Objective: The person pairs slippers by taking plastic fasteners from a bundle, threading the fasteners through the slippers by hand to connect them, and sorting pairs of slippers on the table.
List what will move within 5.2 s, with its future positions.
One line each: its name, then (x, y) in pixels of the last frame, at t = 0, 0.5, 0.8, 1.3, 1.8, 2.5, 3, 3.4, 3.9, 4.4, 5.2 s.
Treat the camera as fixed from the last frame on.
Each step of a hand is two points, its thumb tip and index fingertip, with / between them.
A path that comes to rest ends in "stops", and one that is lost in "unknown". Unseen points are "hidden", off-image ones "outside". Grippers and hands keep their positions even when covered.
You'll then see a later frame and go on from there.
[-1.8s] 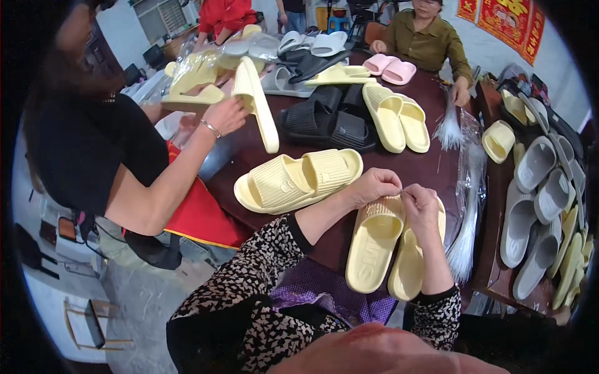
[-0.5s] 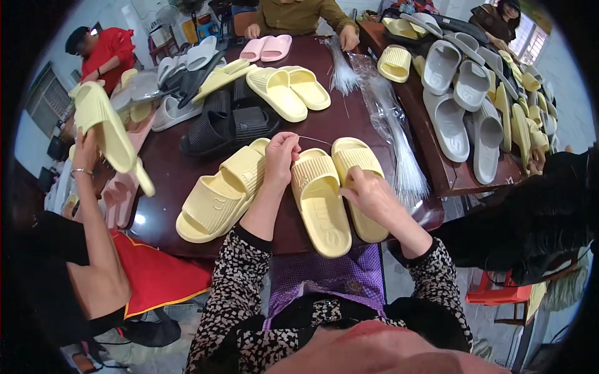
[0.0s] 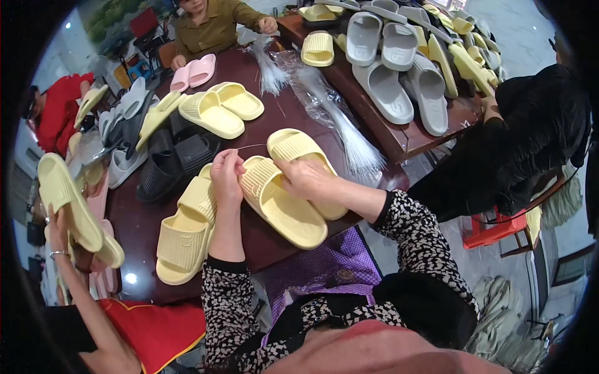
pair of yellow slippers: (294, 187) (349, 118) (393, 99) (402, 91) (405, 80) (386, 89) (395, 86) stops
pair of yellow slippers: (77, 208) (77, 208) (77, 208) (77, 208) (77, 208) (77, 208) (77, 208) (77, 208) (288, 117) (358, 42) (384, 39)
yellow slipper: (184, 243) (184, 243) (184, 243) (184, 243) (184, 243) (184, 243) (180, 223) (177, 227) (180, 223) (174, 218) (222, 192)
yellow slipper: (201, 198) (201, 198) (201, 198) (201, 198) (201, 198) (201, 198) (204, 182) (201, 181) (205, 180) (202, 168) (261, 153)
left hand: (233, 150)/(235, 149) (227, 154)/(229, 152) (229, 155)/(231, 154) (231, 159)/(233, 157) (240, 155)/(243, 152) (205, 217)/(200, 211) (167, 252)/(165, 241) (163, 253)/(158, 239) (165, 257)/(165, 242) (153, 264)/(158, 242) (185, 227)/(197, 210)
right hand: (286, 180)/(280, 162) (348, 112)/(339, 99) (394, 94)/(385, 84) (402, 89)/(392, 79) (415, 80)/(401, 65) (403, 97)/(400, 80) (352, 105)/(344, 93) (319, 131)/(308, 124) (275, 117)/(276, 115) (347, 40)/(348, 35) (407, 47)/(403, 41)

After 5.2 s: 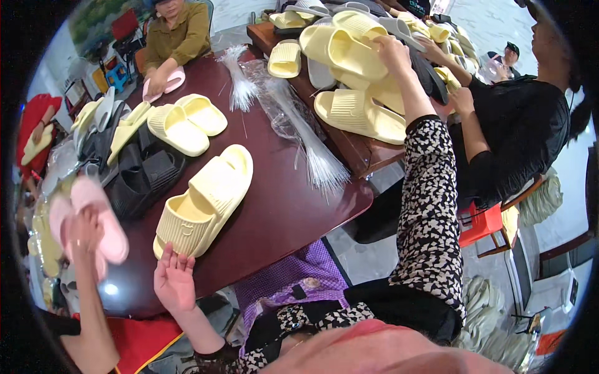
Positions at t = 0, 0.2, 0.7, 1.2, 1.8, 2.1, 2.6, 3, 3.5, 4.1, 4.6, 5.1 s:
pair of yellow slippers: (352, 45) (350, 53) (361, 36) stops
yellow slipper: (190, 219) (192, 220) (194, 223) (193, 222) (189, 209) (179, 215) (174, 214) (171, 190) (187, 203) (185, 189) stops
yellow slipper: (221, 181) (223, 184) (227, 189) (231, 189) (244, 181) (239, 182) (244, 171) (277, 141) (269, 159) (243, 168) stops
left hand: (159, 263)/(168, 243) (162, 262)/(172, 243) (165, 260)/(172, 243) (158, 257)/(170, 243) (155, 243)/(168, 227) (144, 249)/(156, 232) (157, 240)/(165, 238) (129, 222)/(136, 224) (145, 168)/(148, 164) unknown
right hand: (381, 46)/(376, 40) (374, 48)/(373, 42) (356, 65)/(358, 54) (303, 116)/(302, 100) (288, 168)/(282, 148) (282, 160)/(277, 149) (279, 149)/(272, 149) (317, 117)/(311, 114) (247, 88)/(244, 84) (333, 107)/(325, 100) (332, 141)/(329, 134) (310, 137)/(300, 131)

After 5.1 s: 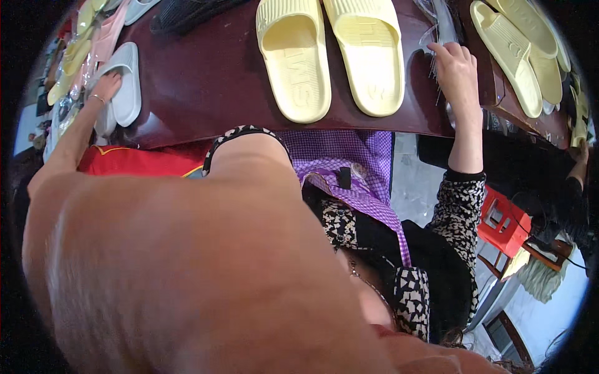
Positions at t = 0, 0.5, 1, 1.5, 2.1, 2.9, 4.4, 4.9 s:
thin plastic fastener: hidden hidden hidden (448, 38) (447, 41) (442, 37) (478, 113) (386, 119)
right hand: (441, 55)/(435, 44) (444, 67)/(437, 58) (436, 33)/(442, 37) (453, 35)/(449, 39) (446, 46)/(443, 54) (431, 29)/(435, 12) (558, 123)/(553, 111) (425, 72)/(423, 74)

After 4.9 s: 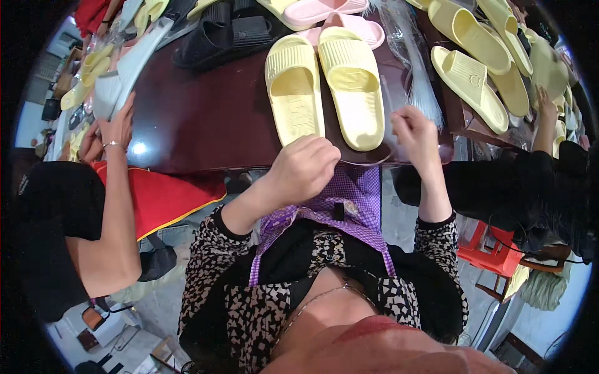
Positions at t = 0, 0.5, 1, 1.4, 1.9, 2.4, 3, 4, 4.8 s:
yellow slipper: (294, 92) (294, 92) (294, 92) (294, 92) (294, 92) (294, 92) (320, 135) (316, 126) (315, 123)
thin plastic fastener: (365, 161) (357, 136) (350, 106) (353, 99) (347, 93) (347, 90) (355, 124) (350, 119) (345, 120)
left hand: (332, 162)/(334, 158) (328, 135)/(330, 133) (321, 103)/(319, 101) (323, 103)/(321, 101) (325, 102)/(324, 99) (331, 97)/(331, 93) (328, 126)/(331, 120) (327, 109)/(335, 108) (327, 110)/(332, 106)
right hand: (399, 115)/(397, 117) (389, 99)/(393, 99) (384, 101)/(383, 89) (391, 96)/(389, 87) (384, 38)/(392, 40) (344, 36)/(342, 30) (350, 63)/(352, 68) (339, 65)/(339, 67) (348, 56)/(346, 59)

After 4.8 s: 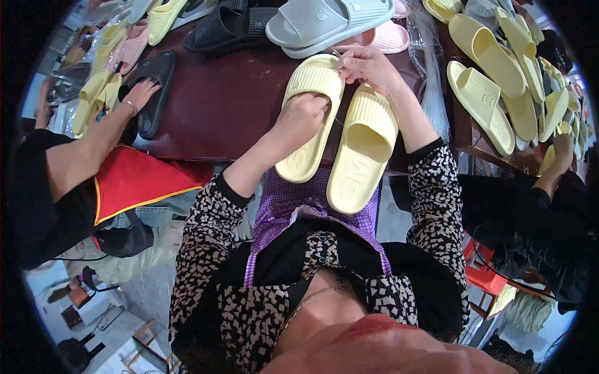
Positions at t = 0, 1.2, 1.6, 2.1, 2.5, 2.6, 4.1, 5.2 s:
yellow slipper: (310, 116) (297, 134) (297, 134) (297, 134) (297, 134) (297, 134) (297, 134) (385, 116)
yellow slipper: (363, 148) (363, 148) (363, 148) (363, 148) (363, 148) (363, 148) (372, 134) (451, 93)
pair of light gray slippers: (328, 22) (328, 22) (328, 22) (328, 22) (328, 22) (328, 22) (308, 21) (306, 23)
thin plastic fastener: (339, 120) (336, 57) (334, 58) (334, 56) (335, 59) (335, 60) hidden hidden
left hand: (322, 108)/(326, 104) (334, 54)/(337, 51) (332, 54)/(335, 52) (325, 51)/(329, 51) (328, 57)/(332, 57) (329, 59)/(332, 58) (273, 56)/(275, 51) (279, 65)/(281, 60)
right hand: (342, 59)/(340, 63) (340, 61)/(336, 63) (340, 62)/(335, 65) (342, 60)/(338, 66) (342, 64)/(341, 69) (342, 64)/(341, 69) (334, 144)/(330, 115) (413, 116)/(415, 105)

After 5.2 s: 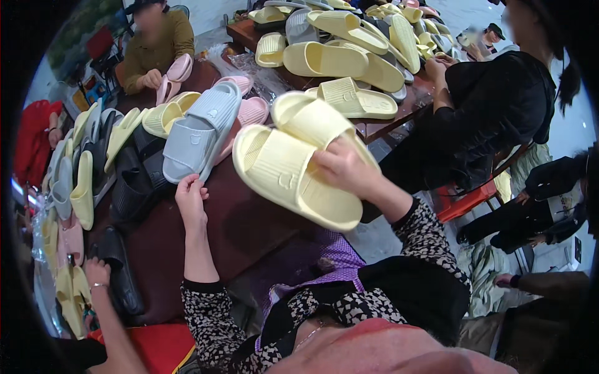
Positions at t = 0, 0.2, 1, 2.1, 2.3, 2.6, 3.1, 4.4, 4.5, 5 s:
yellow slipper: (296, 178) (314, 101) (355, 7) (339, 22) stops
yellow slipper: (323, 136) (340, 59) outside (336, 13) stops
pair of pink slippers: (243, 112) (243, 112) (243, 112) (243, 112) (243, 112) (243, 112) (243, 112) (262, 114) (257, 117) (280, 75)
pair of light gray slippers: (202, 133) (201, 132) (210, 126) (206, 131) (204, 132) (203, 134) (201, 139) (201, 130) (201, 134) (182, 140)
left hand: (199, 180)/(198, 175) (198, 181)/(197, 176) (199, 183)/(199, 179) (200, 186)/(199, 183) (200, 187)/(199, 184) (197, 183)/(196, 182) (179, 177)/(179, 181) (178, 184)/(182, 183) (179, 186)/(183, 186) (168, 195)/(172, 195)
right hand: (316, 162)/(312, 153) (338, 88)/(331, 77) outside unknown

